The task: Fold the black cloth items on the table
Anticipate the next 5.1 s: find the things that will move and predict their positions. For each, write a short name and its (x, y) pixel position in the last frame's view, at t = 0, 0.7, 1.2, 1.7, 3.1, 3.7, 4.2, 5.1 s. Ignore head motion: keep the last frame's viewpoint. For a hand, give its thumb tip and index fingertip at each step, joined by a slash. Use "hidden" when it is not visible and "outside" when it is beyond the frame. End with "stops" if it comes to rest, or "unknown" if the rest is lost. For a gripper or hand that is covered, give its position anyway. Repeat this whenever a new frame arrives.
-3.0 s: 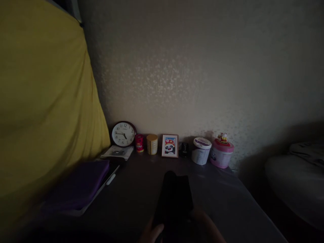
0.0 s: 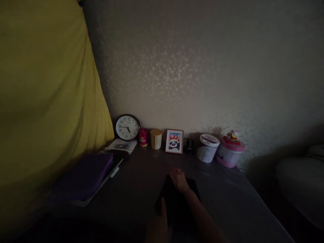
right hand: (170, 174)/(166, 175) (200, 191)/(196, 191) (189, 188)/(187, 187) (170, 181)/(169, 177) (168, 193)/(163, 194) (174, 170)/(171, 168) (199, 195)/(196, 194) (173, 184)/(173, 179)

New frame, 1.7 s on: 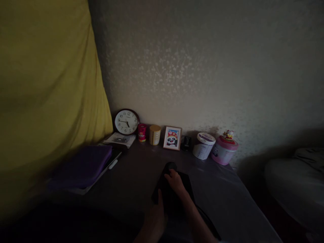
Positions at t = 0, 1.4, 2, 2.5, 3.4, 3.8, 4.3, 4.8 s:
right hand: (167, 175)/(167, 171) (165, 185)/(161, 185) (171, 165)/(169, 162) (194, 188)/(191, 187) (170, 177)/(170, 173) (166, 179)/(166, 174) (163, 181)/(161, 187) (166, 189)/(161, 187)

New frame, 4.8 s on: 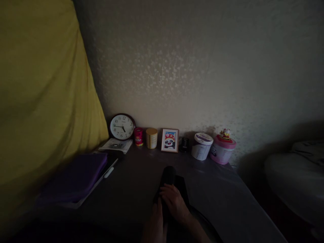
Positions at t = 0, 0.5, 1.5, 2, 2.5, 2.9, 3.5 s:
left hand: (161, 224)/(160, 200) (161, 226)/(158, 201) (162, 224)/(159, 201) (160, 218)/(156, 198) (158, 218)/(155, 198) (159, 218)/(152, 194) (159, 218)/(156, 196)
right hand: (165, 196)/(159, 193) (169, 169)/(167, 167) (182, 191)/(180, 188) (173, 181)/(172, 177) (162, 182)/(161, 178) (158, 185)/(156, 190) (162, 195)/(156, 193)

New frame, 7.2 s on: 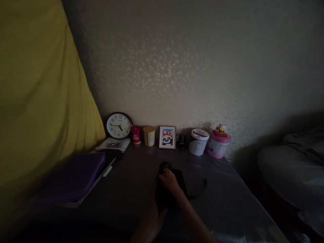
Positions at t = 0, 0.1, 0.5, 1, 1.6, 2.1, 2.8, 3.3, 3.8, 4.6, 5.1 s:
right hand: (161, 176)/(161, 172) (160, 177)/(160, 173) (158, 179)/(155, 178) (157, 183)/(152, 183) (159, 168)/(155, 169) (186, 174)/(182, 175) (172, 178)/(172, 173) (158, 178)/(159, 172) (156, 181)/(152, 181) (158, 177)/(154, 177) (175, 165)/(171, 165)

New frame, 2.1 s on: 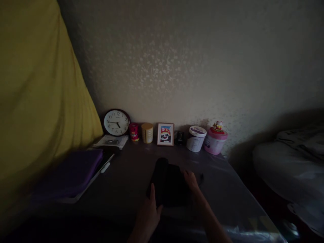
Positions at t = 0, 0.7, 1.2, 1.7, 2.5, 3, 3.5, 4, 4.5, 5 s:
right hand: (183, 169)/(180, 170) (170, 173)/(170, 168) (156, 173)/(157, 168) (154, 176)/(150, 176) (157, 172)/(152, 172) (173, 161)/(169, 161) (175, 171)/(172, 169) (171, 171)/(166, 168) (167, 169)/(165, 163) (153, 173)/(151, 169)

